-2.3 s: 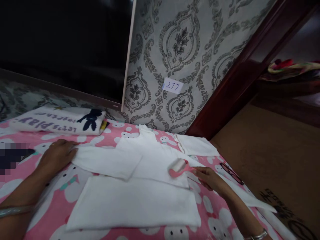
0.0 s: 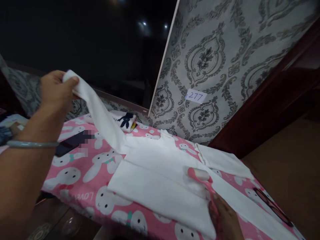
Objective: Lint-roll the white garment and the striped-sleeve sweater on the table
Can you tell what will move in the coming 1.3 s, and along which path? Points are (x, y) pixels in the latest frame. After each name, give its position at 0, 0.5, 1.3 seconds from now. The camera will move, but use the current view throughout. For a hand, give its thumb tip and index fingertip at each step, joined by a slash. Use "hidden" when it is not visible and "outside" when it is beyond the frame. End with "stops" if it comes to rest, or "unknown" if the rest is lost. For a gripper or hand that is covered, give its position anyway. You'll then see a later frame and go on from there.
pink lint roller: (176, 165) (149, 149) (154, 158)
white long-sleeved turtleneck top: (162, 175) (154, 169) (154, 174)
left hand: (79, 80)/(75, 78) (100, 129)/(99, 128) (91, 147)/(90, 149)

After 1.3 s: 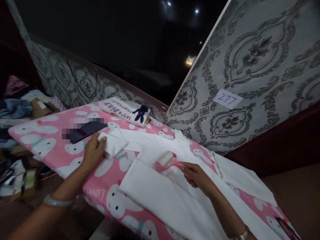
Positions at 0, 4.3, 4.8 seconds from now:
pink lint roller: (170, 162) hidden (265, 223)
white long-sleeved turtleneck top: (169, 180) (173, 178) (174, 174)
left hand: (105, 138)/(103, 139) (154, 136)/(150, 134) (163, 142)/(165, 137)

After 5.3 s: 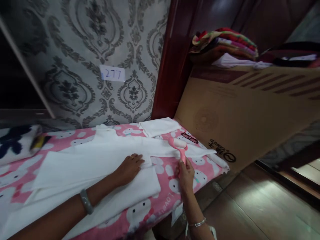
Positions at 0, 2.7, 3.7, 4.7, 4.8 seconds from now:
pink lint roller: (181, 149) (154, 146) (152, 153) (129, 151) (129, 151)
white long-sleeved turtleneck top: (98, 170) (106, 178) (104, 180) stops
left hand: (139, 168)/(146, 164) (49, 184)/(48, 172) (85, 185)/(88, 169) (70, 184)/(71, 170) (69, 184)/(70, 170)
right hand: (181, 159)/(180, 160) (153, 155)/(155, 152) (158, 157)/(158, 156) unknown

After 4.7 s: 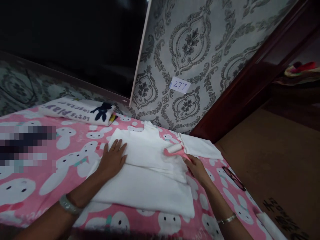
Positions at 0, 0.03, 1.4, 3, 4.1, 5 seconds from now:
pink lint roller: (174, 154) (174, 154) (134, 132) hidden (193, 174) (207, 179)
left hand: (125, 155)/(127, 145) (124, 154)/(126, 144) (120, 154)/(119, 144) (113, 154)/(119, 144) (121, 150)/(123, 146) (123, 153)/(126, 144)

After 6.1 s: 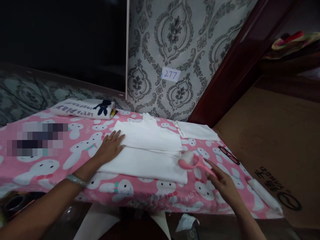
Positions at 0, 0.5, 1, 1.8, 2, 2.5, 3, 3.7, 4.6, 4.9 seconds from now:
pink lint roller: (194, 162) (199, 156) (205, 158) stops
white long-sleeved turtleneck top: (146, 149) (146, 149) (147, 151) (144, 159) (144, 158) (144, 146) (144, 146) (142, 162) (139, 154) (142, 155)
left hand: (123, 145)/(124, 138) (122, 151)/(121, 148) (103, 165)/(104, 165) (88, 191)/(96, 187) (87, 190)/(94, 186) (111, 138)/(113, 134) (103, 158)/(115, 152) (106, 166)/(114, 160) (143, 125)/(141, 126) (146, 118)/(145, 119)
right hand: (206, 172)/(203, 161) (198, 162)/(196, 153) (189, 181)/(185, 178) (189, 196)/(186, 194) (189, 194)/(186, 192) (181, 151)/(180, 146) (177, 169)/(169, 159) (176, 172)/(170, 167) (149, 127)/(148, 123) (154, 120)/(153, 121)

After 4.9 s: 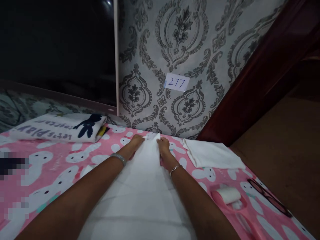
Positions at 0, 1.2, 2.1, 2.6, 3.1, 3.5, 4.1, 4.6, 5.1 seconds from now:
pink lint roller: (238, 208) (240, 204) (168, 185) (139, 138) (148, 145) (149, 140) (197, 200) (124, 163) (111, 170)
white long-sleeved turtleneck top: (140, 197) (136, 214) stops
left hand: (146, 138)/(145, 138) (150, 166)/(153, 155) (131, 187)/(132, 170) (129, 188)/(131, 172) (127, 185)/(130, 170) (126, 184)/(128, 169) (127, 182)/(130, 169) (96, 202)/(98, 179) (89, 200)/(90, 182)
right hand: (157, 139)/(155, 141) (274, 222)/(264, 212) (182, 205)/(174, 185) (144, 142)/(142, 135) (154, 154)/(152, 146) (155, 149)/(153, 139) (220, 214)/(203, 193) (131, 173)/(127, 160) (118, 186)/(115, 170)

